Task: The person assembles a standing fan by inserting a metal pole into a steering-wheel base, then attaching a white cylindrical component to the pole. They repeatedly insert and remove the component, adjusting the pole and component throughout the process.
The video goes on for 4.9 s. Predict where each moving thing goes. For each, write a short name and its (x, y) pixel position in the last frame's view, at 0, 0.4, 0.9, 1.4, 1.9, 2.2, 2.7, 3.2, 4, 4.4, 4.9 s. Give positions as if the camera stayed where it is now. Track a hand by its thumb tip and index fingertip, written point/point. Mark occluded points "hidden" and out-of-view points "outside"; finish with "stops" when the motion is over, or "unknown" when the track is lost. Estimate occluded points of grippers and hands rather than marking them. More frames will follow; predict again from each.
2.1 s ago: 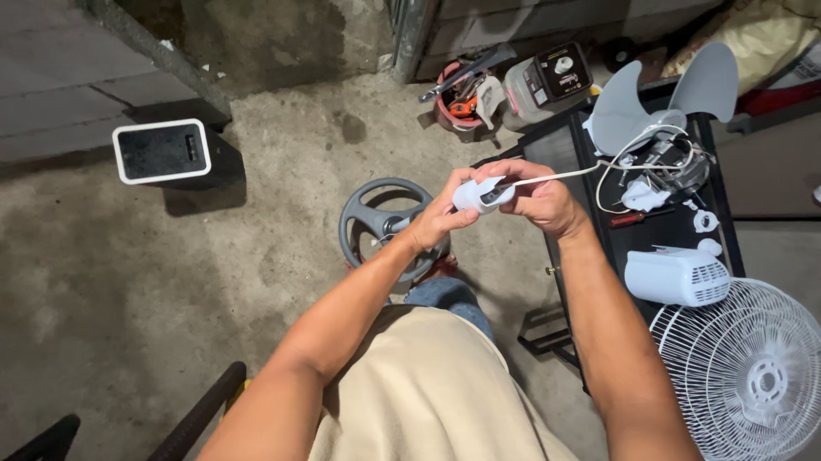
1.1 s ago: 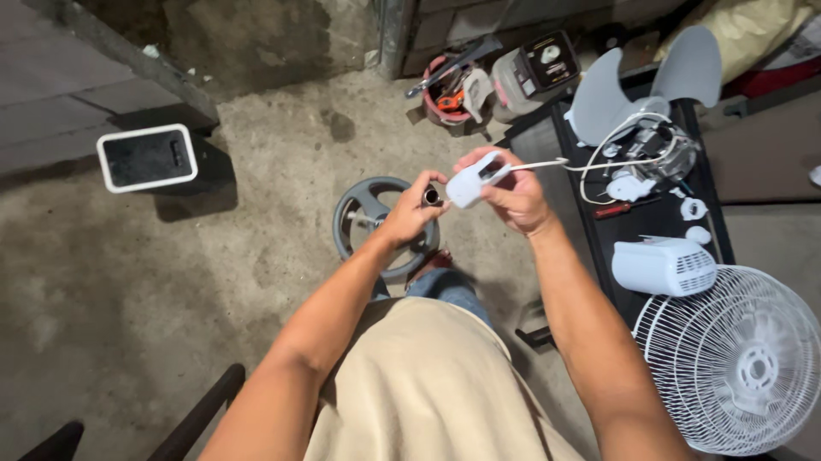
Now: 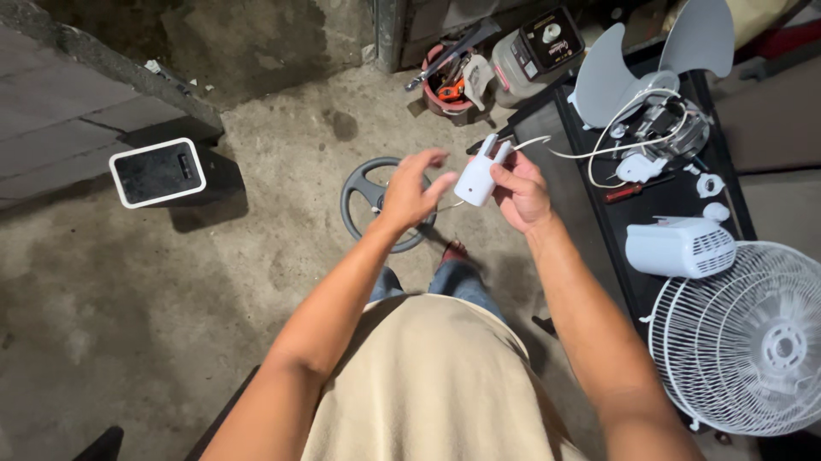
white cylindrical fan neck: (481, 173) (501, 158) (506, 154) (503, 145) (519, 140) (486, 145) (470, 151) (478, 174) (475, 186) (477, 185) (481, 192)
metal bolt: hidden hidden hidden hidden (544, 174) (515, 179) (497, 179) (506, 169) (516, 181) (511, 187) (507, 189)
white power cord: (552, 149) (578, 152) (584, 154) (586, 151) (600, 147) (586, 151) (580, 158) (588, 166) (591, 179) (589, 185) (591, 188)
left hand: (447, 179)/(439, 159) (515, 175)/(506, 146) (503, 151)/(490, 125) (517, 149)/(524, 150) (537, 156)/(539, 159) (509, 166)/(507, 168) (495, 166)/(492, 171) (475, 162)/(482, 173) (470, 170)/(483, 150) (473, 169)/(483, 153) (478, 170)/(490, 166)
right hand: (494, 165)/(487, 145) (547, 157)/(547, 160) (596, 160)/(607, 167) (600, 172)/(611, 181) (542, 182)/(543, 180) (520, 174)/(512, 183) (499, 184)/(492, 180) (497, 181)/(498, 162) (495, 178)/(498, 172) (491, 184)/(492, 175) (494, 188)/(493, 178)

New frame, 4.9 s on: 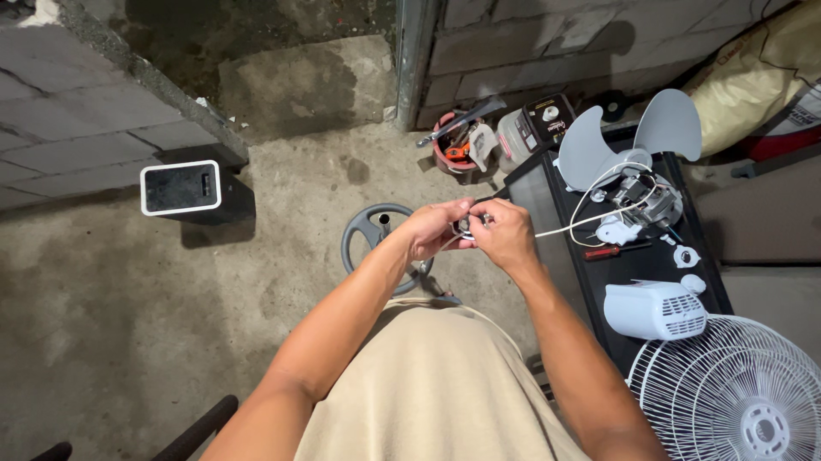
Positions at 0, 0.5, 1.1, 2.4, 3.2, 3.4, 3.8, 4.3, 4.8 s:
white cylindrical fan neck: (464, 224) (464, 220) (468, 220) (471, 220) (471, 215) (472, 214) stops
white power cord: (562, 229) (561, 224) (563, 221) (562, 218) (564, 214) (565, 214) (567, 217) stops
left hand: (463, 203)/(475, 202) (470, 233)/(472, 203) (476, 227)/(476, 204) (481, 230)/(480, 202) (482, 225)/(479, 194) (481, 223)/(479, 191) (483, 221)/(479, 190) stops
right hand: (473, 217)/(473, 209) (473, 220)/(476, 215) (479, 223)/(481, 219) (480, 225)/(484, 220) (485, 217)/(486, 214) (485, 215)/(485, 210) (488, 212)/(486, 206) stops

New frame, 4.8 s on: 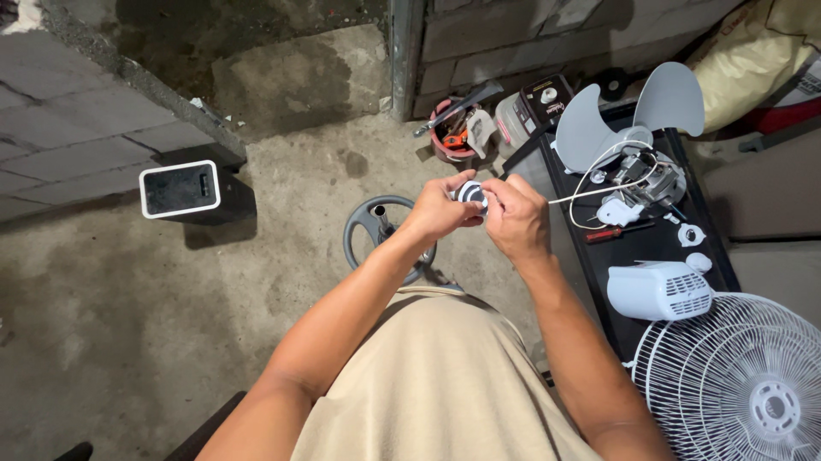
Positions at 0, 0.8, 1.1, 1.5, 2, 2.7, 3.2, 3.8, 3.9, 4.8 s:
white cylindrical fan neck: (472, 196) (480, 199) (481, 198) (478, 197) (479, 195) (486, 186) (476, 160) (477, 158) (477, 158) (489, 157)
metal bolt: hidden hidden hidden hidden (517, 194) (522, 186) (519, 188) (520, 183) (524, 181) (535, 201)
white power cord: (571, 197) (577, 197) (581, 196) (578, 199) (579, 198) (579, 193) (572, 175) (577, 179) (578, 174) (587, 169)
left hand: (482, 204)/(476, 173) (479, 189)/(484, 174) (477, 188)/(483, 173) (471, 195)/(481, 172) (476, 196)/(482, 170) (473, 170)/(482, 161) (476, 175)/(451, 128) (486, 184)/(466, 132) stops
right hand: (487, 193)/(485, 187) (491, 199)/(492, 179) (492, 194)/(493, 182) (486, 191)/(490, 185) (493, 186)/(498, 183) (497, 182)/(504, 183) (493, 177)/(494, 179) (496, 171)/(493, 172) (498, 169)/(495, 172) (497, 188)/(502, 185)

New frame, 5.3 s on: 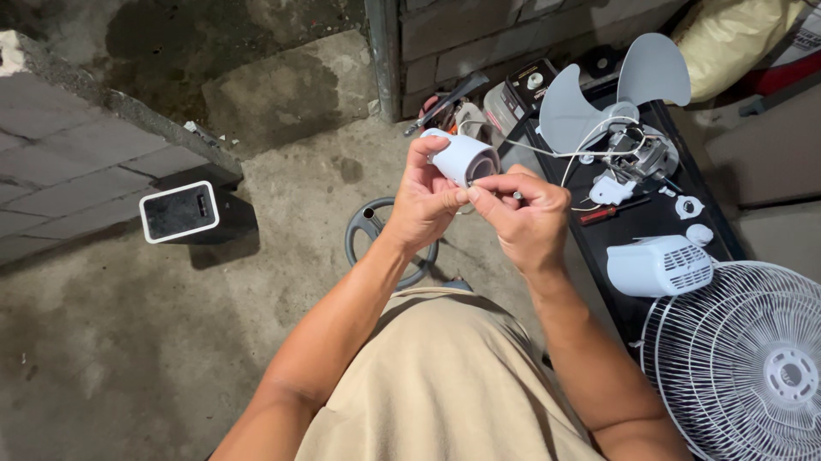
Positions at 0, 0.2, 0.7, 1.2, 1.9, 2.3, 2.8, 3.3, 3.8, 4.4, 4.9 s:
white cylindrical fan neck: (462, 158) (465, 157) (469, 160) (473, 162) (475, 164) (474, 161) (475, 163) (488, 174) (499, 194) (497, 203) (496, 196)
metal bolt: (516, 196) (519, 201) (526, 207) (529, 221) (531, 214) (531, 204) (520, 206) (560, 166) (548, 161) (551, 217) (534, 226)
white power cord: (555, 155) (556, 156) (560, 150) (560, 145) (557, 150) (557, 161) (561, 162) (604, 164) (601, 173) (593, 174) (567, 172)
left hand: (465, 195)/(441, 142) (466, 198)/(443, 142) (472, 202)/(445, 145) (475, 208)/(449, 147) (477, 211)/(452, 149) (475, 206)/(451, 146) (471, 204)/(451, 143) (473, 201)/(471, 141) (504, 231)/(492, 161) (516, 234)/(499, 171) (506, 223)/(494, 163)
right hand: (472, 192)/(476, 185) (475, 193)/(480, 187) (485, 198)/(487, 194) (483, 206)/(491, 203) (485, 207)/(491, 205) (485, 203)/(488, 197) (481, 195)/(489, 191) (538, 157)/(537, 153) (524, 160)/(524, 156) (514, 210)/(523, 204) (502, 222)/(512, 215)

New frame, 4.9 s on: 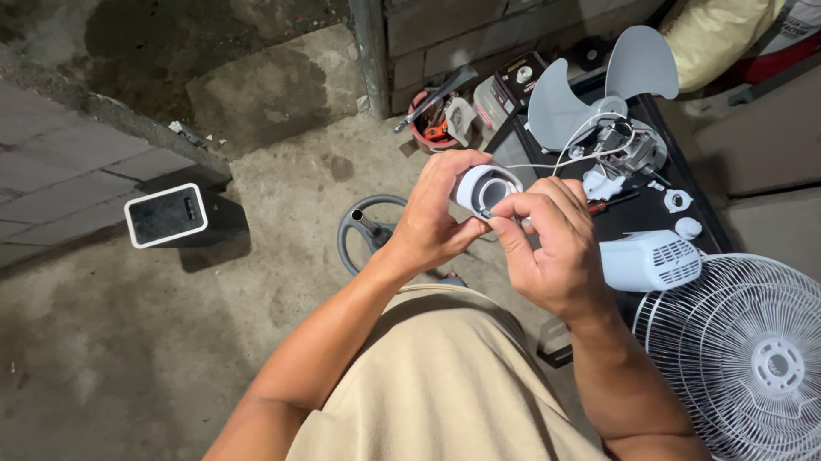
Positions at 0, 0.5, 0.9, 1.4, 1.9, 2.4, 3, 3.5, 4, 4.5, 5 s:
white cylindrical fan neck: (486, 191) (483, 191) (484, 189) (484, 197) (489, 219) (480, 220) (479, 221) (472, 222) (461, 225) (461, 209) (472, 194)
metal bolt: (525, 222) (529, 225) (532, 228) (536, 238) (558, 254) (563, 268) (556, 255) (539, 248) (524, 233) stops
white power cord: (558, 165) (548, 160) (544, 156) (547, 155) (543, 149) (537, 138) (530, 149) (524, 161) (543, 189) (549, 164) (552, 164)
left hand: (497, 219)/(483, 157) (492, 213)/(481, 159) (492, 208)/(480, 157) (495, 214)/(485, 158) (486, 257)/(493, 186) (484, 258)/(478, 182) (481, 260)/(475, 185) (473, 260)/(470, 190) (461, 258)/(464, 188) (452, 238)/(469, 175) (459, 219)/(478, 166)
right hand: (492, 217)/(502, 210) (493, 221)/(502, 216) (492, 214)/(502, 210) (488, 226)/(499, 219) (495, 251)/(518, 239) (494, 252)/(517, 254) (487, 250)/(505, 250) (482, 252)/(496, 252) (468, 252)/(495, 235) (469, 245)/(492, 201) (467, 228)/(473, 213)

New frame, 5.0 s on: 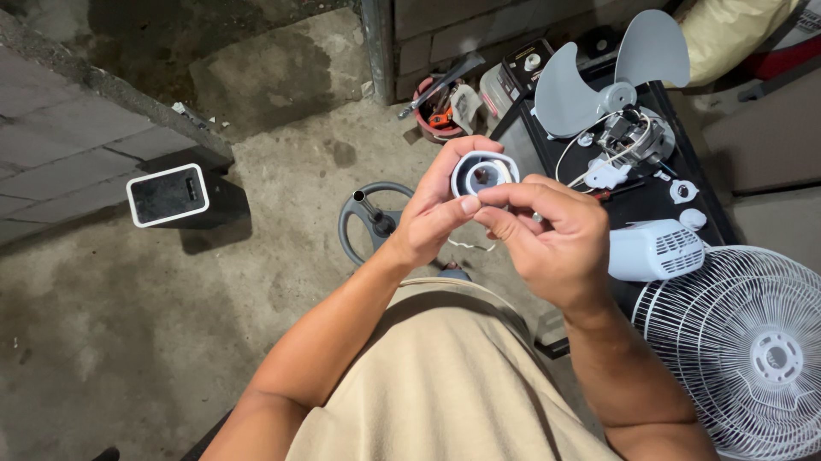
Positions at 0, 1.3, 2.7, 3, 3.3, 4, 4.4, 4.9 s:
white cylindrical fan neck: (484, 178) (433, 180) (418, 195) (431, 183) (448, 162) (516, 64) (547, 57) (561, 49)
fan stand with metal pole and wheel-shaped base: (382, 224) (382, 224) (382, 224) (374, 222) (374, 224) (345, 226) (341, 221) (337, 228)
white power cord: (568, 149) (496, 184) (512, 178) (515, 170) (532, 163) (528, 170) (525, 175) (523, 183)
left hand: (470, 203)/(490, 149) (445, 218)/(436, 148) (398, 218)/(408, 165) (375, 218)/(364, 187) (390, 197)/(389, 186) (456, 147)/(452, 120) (479, 146)/(468, 111) (492, 146)/(478, 108)
right hand: (478, 213)/(485, 197) (539, 137)/(531, 142) (429, 167)/(416, 182) (447, 163)/(431, 171) (468, 145)/(447, 152) (548, 63)/(505, 43) (573, 71)/(529, 37) (585, 74)/(545, 42)

